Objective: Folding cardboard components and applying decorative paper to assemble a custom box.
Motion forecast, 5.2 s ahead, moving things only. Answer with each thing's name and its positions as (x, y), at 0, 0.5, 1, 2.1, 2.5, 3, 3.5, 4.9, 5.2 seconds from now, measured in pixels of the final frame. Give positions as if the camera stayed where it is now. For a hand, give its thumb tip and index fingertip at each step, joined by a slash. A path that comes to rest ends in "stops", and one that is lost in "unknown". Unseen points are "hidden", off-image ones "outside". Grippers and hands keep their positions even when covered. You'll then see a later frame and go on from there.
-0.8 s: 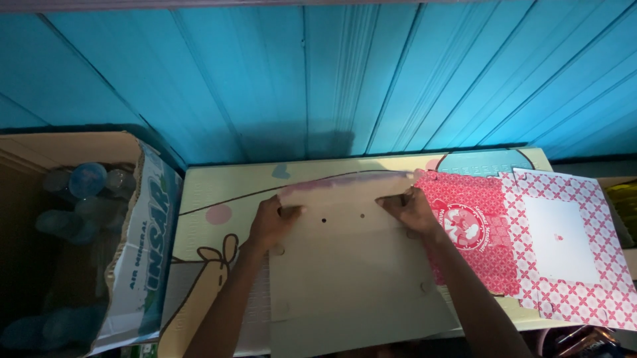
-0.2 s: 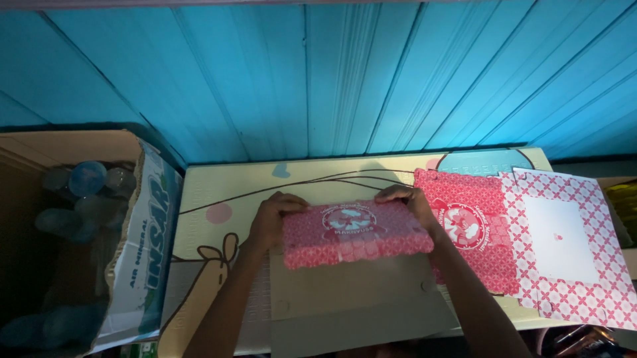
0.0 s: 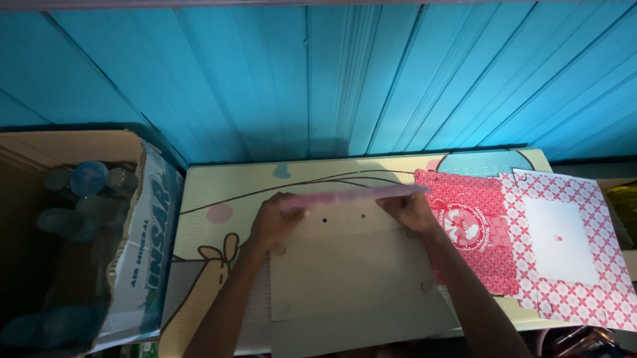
cardboard box blank with pink printed flap: (353, 255) (354, 257) (355, 257) (361, 270) (380, 298) (393, 302) (389, 311) (374, 289) (383, 290)
left hand: (305, 210)/(305, 205) (304, 207)/(312, 206) (312, 216)/(313, 208) (303, 220)/(290, 234) (315, 252)/(304, 226) (349, 301)/(353, 279) (330, 311)/(336, 283) (322, 219)/(346, 210) (358, 287)/(382, 242)
right hand: (384, 211)/(379, 200) (380, 212)/(377, 199) (381, 220)/(379, 203) (401, 219)/(419, 190) (348, 297)/(348, 260) (340, 296)/(346, 263) (340, 295)/(347, 260) (362, 261)/(374, 224) (359, 271)/(370, 250)

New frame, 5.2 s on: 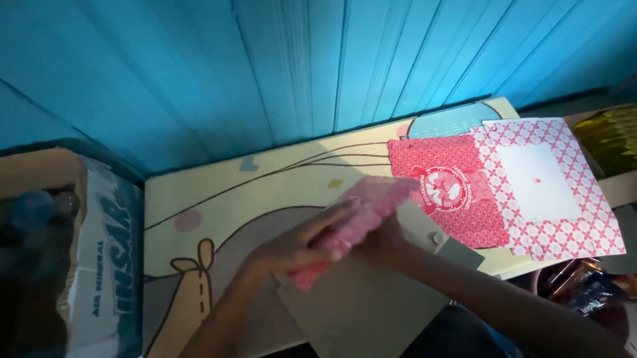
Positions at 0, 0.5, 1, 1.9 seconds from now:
cardboard box blank with pink printed flap: (366, 261) (356, 266) (353, 259) (351, 251)
left hand: (334, 259)/(352, 210) (246, 240)/(283, 195) (281, 236)/(270, 220) (272, 230)/(259, 212)
right hand: (343, 248)/(351, 226) (334, 238)/(348, 198) (318, 252)/(322, 214) (301, 261)/(300, 226)

